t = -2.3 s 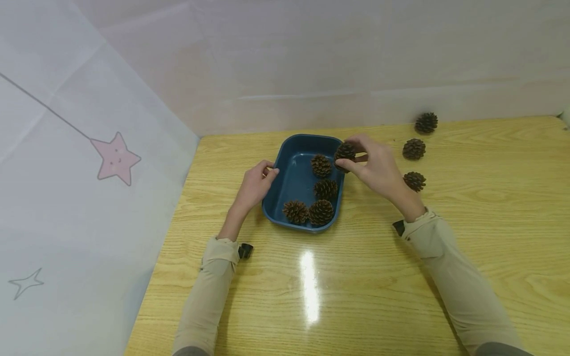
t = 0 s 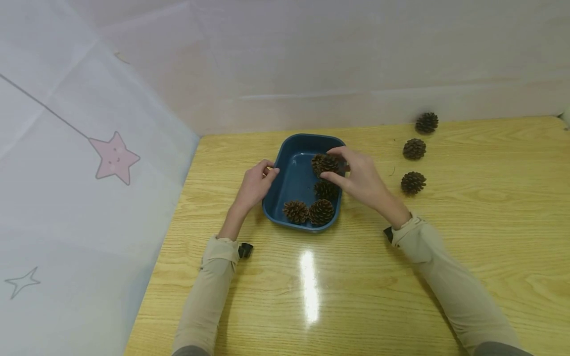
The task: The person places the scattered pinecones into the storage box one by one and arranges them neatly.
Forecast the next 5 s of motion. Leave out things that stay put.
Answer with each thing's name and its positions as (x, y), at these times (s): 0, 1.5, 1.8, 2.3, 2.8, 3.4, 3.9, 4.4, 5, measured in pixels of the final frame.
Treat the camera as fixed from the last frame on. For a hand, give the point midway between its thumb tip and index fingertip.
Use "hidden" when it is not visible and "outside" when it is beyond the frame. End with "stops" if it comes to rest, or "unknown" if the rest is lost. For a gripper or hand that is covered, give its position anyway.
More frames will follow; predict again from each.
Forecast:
brown pinecone: (332, 166) (318, 178) (316, 182) (313, 185) (312, 187) (309, 195) stops
right hand: (317, 166) (307, 177) (304, 180) (302, 183) (301, 185) (300, 194) (309, 182) (340, 156) (390, 158)

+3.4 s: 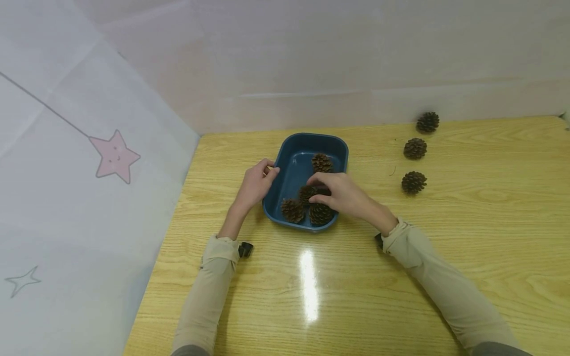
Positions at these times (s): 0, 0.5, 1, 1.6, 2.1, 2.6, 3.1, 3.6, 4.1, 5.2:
brown pinecone: (413, 182) (413, 182) (413, 182) (413, 182) (413, 182) (415, 181) (417, 174) (422, 161) (414, 151) (401, 148)
right hand: (301, 194) (309, 182) (341, 155) (391, 158) (403, 170) (397, 181) (399, 167) (407, 154) (399, 146) (389, 142)

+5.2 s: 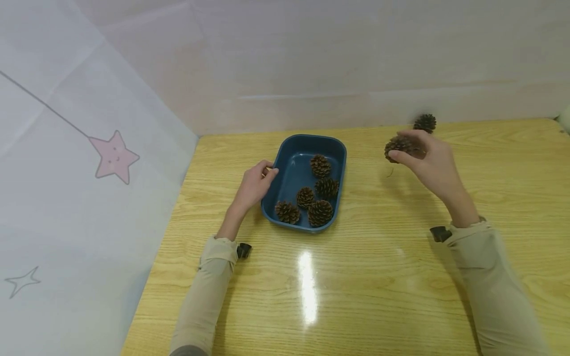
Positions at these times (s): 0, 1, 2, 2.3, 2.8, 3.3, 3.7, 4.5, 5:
brown pinecone: (398, 149) (366, 138) (341, 144) (336, 148) (334, 150) (333, 150) (334, 150) (334, 152) (329, 156)
right hand: (386, 143) (354, 130) (328, 138) (323, 143) (320, 146) (320, 148) (320, 147) (319, 150) (314, 153)

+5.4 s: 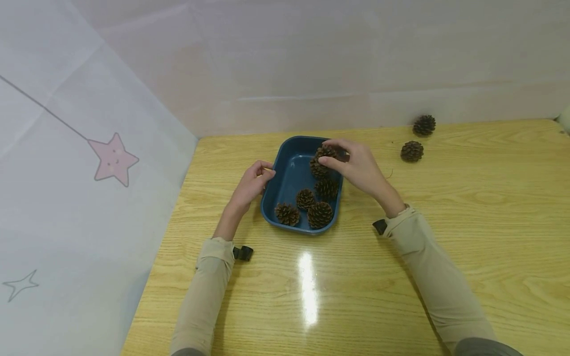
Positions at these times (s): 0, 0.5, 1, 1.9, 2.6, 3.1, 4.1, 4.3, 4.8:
brown pinecone: (328, 157) (324, 161) (318, 165) (310, 172) (304, 176) (306, 181) stops
right hand: (314, 153) (311, 157) (308, 162) (301, 171) (303, 170) (347, 140) (400, 134) (403, 136) (403, 140)

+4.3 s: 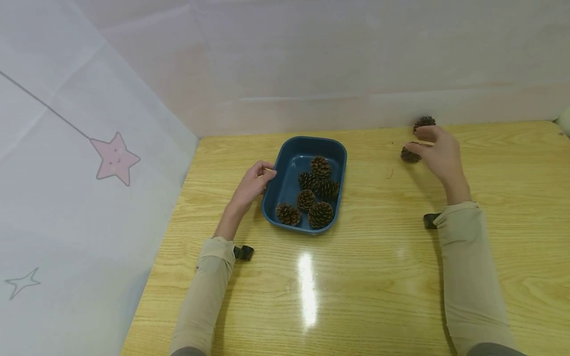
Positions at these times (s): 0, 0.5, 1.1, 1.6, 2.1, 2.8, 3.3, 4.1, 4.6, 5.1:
brown pinecone: (411, 153) (411, 153) (413, 154) (415, 160) (415, 153) (415, 144) (413, 141) (401, 137) (385, 136) (357, 133)
right hand: (403, 137) (403, 141) (401, 149) (399, 156) (400, 147) (399, 136) (399, 133) (385, 131) (372, 129) (345, 126)

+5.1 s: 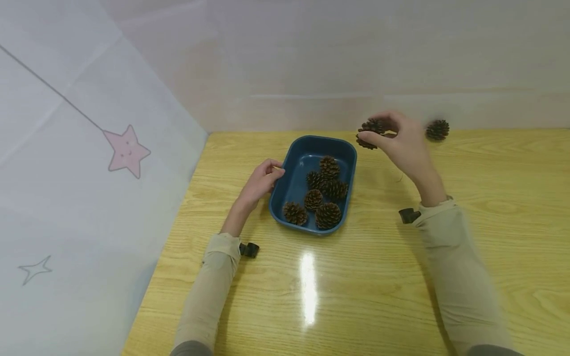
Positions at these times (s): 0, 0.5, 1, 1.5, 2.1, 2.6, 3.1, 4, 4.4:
brown pinecone: (371, 133) (337, 138) (320, 154) (311, 164) (306, 172) (303, 176) (304, 177) (299, 183) (294, 194)
right hand: (357, 126) (321, 137) (304, 154) (294, 163) (290, 173) (287, 177) (288, 178) (283, 184) (289, 175)

